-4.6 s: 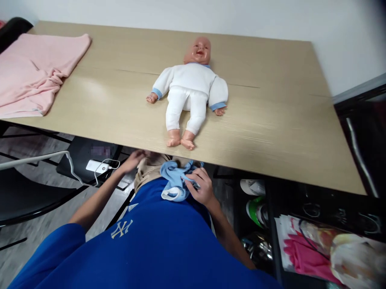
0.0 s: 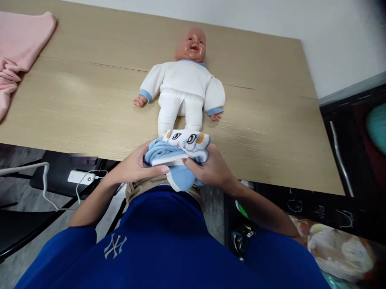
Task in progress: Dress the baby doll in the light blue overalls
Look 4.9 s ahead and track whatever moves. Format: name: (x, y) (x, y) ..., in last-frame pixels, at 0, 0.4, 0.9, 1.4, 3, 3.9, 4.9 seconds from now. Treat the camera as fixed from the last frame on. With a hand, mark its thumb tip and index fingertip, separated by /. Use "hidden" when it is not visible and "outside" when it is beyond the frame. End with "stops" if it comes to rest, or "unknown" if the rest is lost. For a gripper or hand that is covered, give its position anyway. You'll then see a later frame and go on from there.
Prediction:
light blue doll overalls: (178, 157) (170, 158) (172, 156) (173, 140) (199, 144) (201, 141) (196, 139)
left hand: (170, 164)/(170, 150) (157, 156)/(157, 150) (163, 158)/(159, 139) (157, 139)/(160, 130) (195, 140)/(195, 131) (196, 137)/(199, 132) (204, 129)/(200, 129)
right hand: (179, 160)/(180, 160) (174, 158)/(174, 149) (178, 159)/(175, 137) (175, 138)/(176, 134) (224, 130)/(221, 133) (220, 120)/(216, 122) (208, 152)/(197, 142)

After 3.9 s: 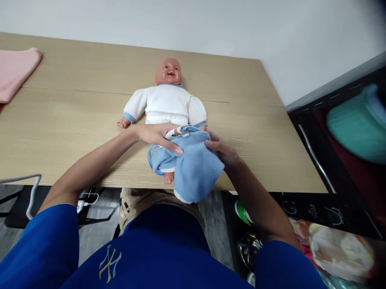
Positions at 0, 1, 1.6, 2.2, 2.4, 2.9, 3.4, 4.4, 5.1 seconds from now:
light blue doll overalls: (187, 161) (183, 158) (184, 156) (190, 163) (187, 169) (185, 170) (182, 164) (183, 154) (175, 152)
left hand: (181, 158)/(184, 151) (188, 148)/(185, 147) (184, 157)/(180, 155) (190, 159)/(187, 156) (182, 163)/(184, 155) (172, 169)/(184, 154) (179, 166)/(194, 145) (173, 160)/(163, 145) (163, 154)/(158, 146)
right hand: (201, 140)/(199, 140) (195, 171)/(185, 160) (199, 176)/(183, 166) (195, 162)/(195, 152) (191, 173)/(193, 164) (188, 177)/(190, 162) (189, 170)/(199, 157) (201, 142)/(201, 142) (190, 138)/(192, 137)

